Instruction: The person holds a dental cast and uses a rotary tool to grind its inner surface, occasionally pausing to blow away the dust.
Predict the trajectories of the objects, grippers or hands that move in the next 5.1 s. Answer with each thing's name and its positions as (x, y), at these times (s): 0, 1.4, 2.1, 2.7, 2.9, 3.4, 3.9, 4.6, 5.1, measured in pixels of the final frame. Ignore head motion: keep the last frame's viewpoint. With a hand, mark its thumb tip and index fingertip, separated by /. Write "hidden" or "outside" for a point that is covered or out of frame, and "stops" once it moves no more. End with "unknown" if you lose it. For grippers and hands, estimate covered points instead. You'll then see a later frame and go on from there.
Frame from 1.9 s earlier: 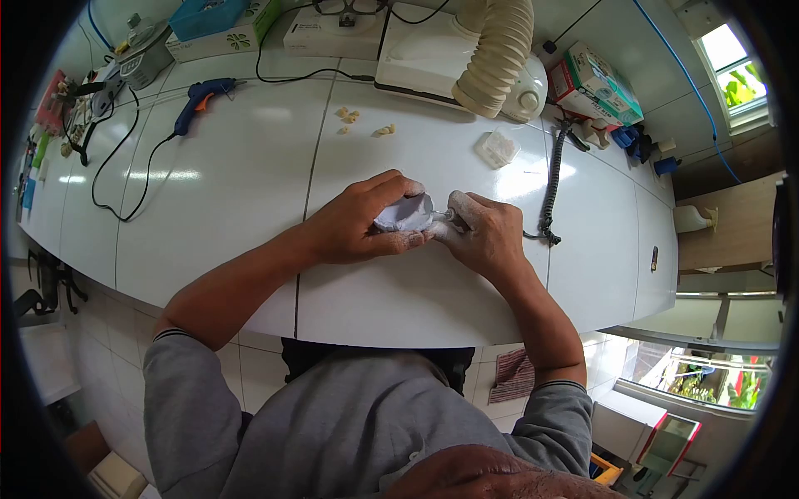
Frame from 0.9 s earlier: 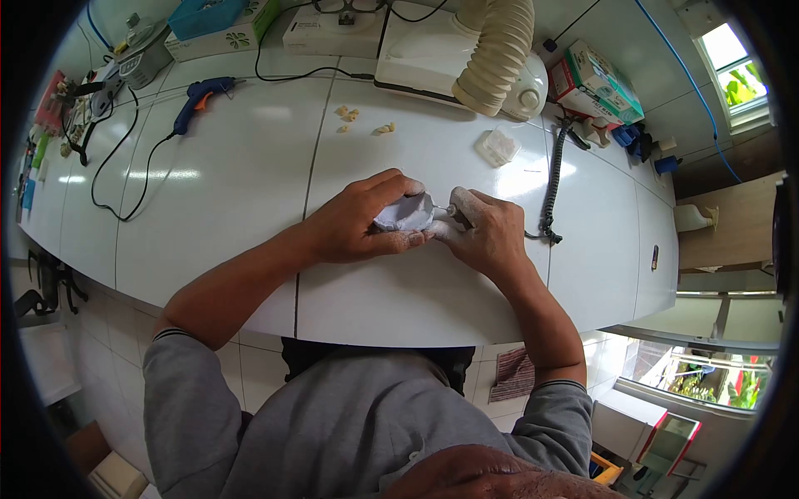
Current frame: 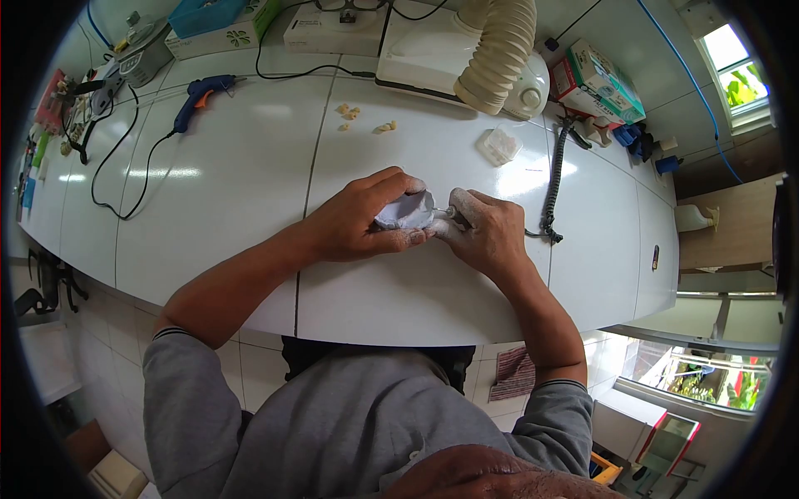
left hand: (414, 241)/(418, 197) (413, 242)/(419, 197) (413, 241)/(419, 197) (412, 241)/(418, 198) (413, 240)/(419, 197) (416, 241)/(419, 198) (418, 241)/(420, 196) (421, 262)/(417, 192) (415, 283)/(411, 196)

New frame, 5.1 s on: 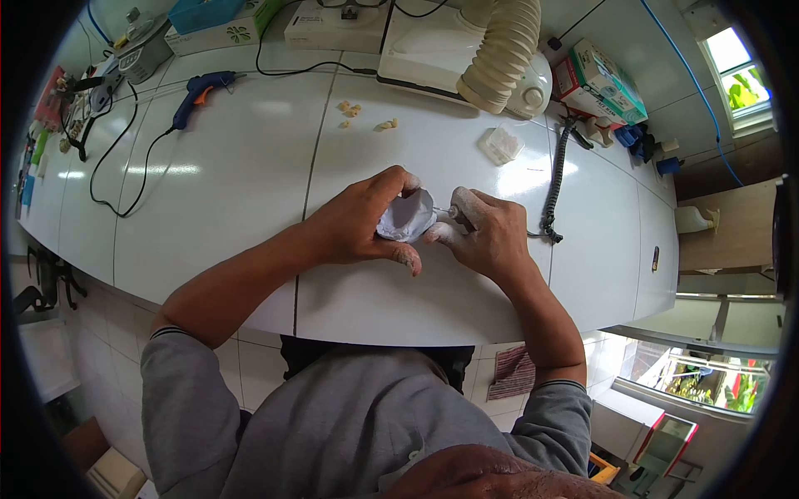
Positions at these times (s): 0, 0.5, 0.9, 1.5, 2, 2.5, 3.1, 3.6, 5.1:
left hand: (415, 283)/(412, 194) (416, 276)/(412, 193) (416, 275)/(410, 192) (415, 275)/(409, 192) (417, 274)/(409, 192) (419, 274)/(410, 192) (420, 277)/(418, 184) (422, 263)/(426, 184) (423, 258)/(417, 183)

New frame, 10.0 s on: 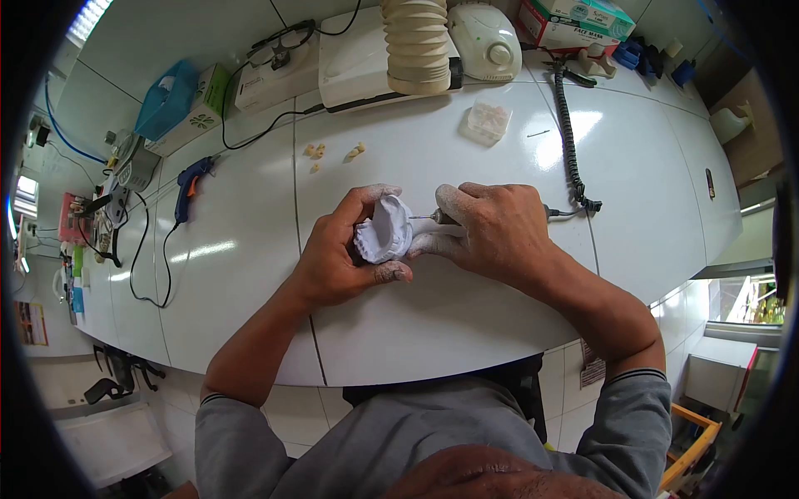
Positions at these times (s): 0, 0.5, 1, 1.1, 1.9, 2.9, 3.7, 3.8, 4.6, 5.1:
corded rotary grinding handpiece: (454, 217) (453, 221) (452, 221) (452, 220) (452, 221) (452, 222) (450, 222) (450, 222) (451, 225) (472, 192)
left hand: (414, 278)/(395, 193) (414, 277)/(396, 200) (413, 277)/(395, 200) (412, 275)/(394, 200) (413, 277)/(395, 200) (414, 278)/(393, 203) (416, 279)/(393, 202) (415, 279)/(393, 203) (413, 276)/(392, 203) (403, 256)/(377, 187)
right hand: (424, 248)/(458, 216) (421, 251)/(455, 217) (423, 252)/(455, 219) (422, 252)/(455, 219) (426, 252)/(455, 219) (428, 251)/(453, 219) (421, 249)/(455, 221) (421, 249)/(454, 221) (425, 252)/(455, 222) (428, 228)/(472, 195)

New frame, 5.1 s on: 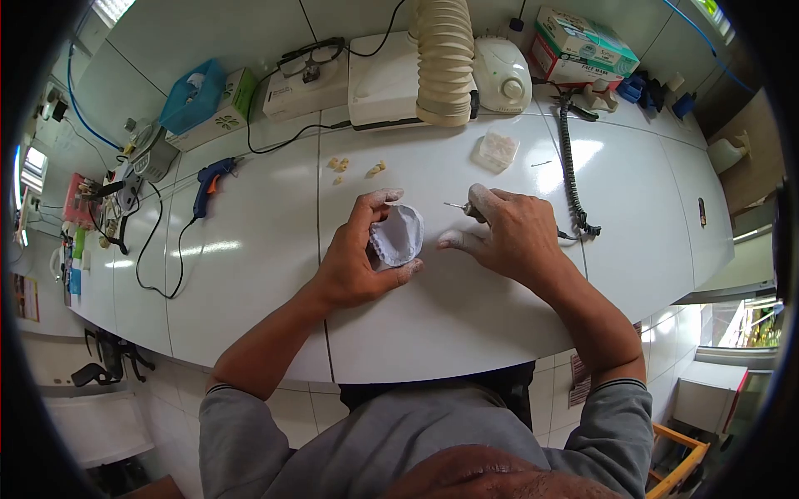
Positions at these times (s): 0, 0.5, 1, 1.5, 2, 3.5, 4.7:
pale blue dental cast: (396, 237) (384, 214) (395, 224) (393, 218) (398, 217) (400, 253) (403, 253)
corded rotary grinding handpiece: (481, 213) (503, 200) (502, 204) (496, 200) (479, 216) (466, 246) (465, 243)
left hand: (418, 266)/(399, 203) (386, 240)/(382, 185) (374, 247)/(404, 183) (397, 250)/(385, 185) (400, 255)/(384, 191) (420, 303)/(415, 224) (425, 301)/(419, 230)
right hand: (441, 242)/(480, 216) (467, 216)/(505, 203) (461, 218)/(500, 202) (457, 216)/(494, 194) (447, 228)/(476, 215) (432, 283)/(462, 246) (435, 278)/(464, 247)

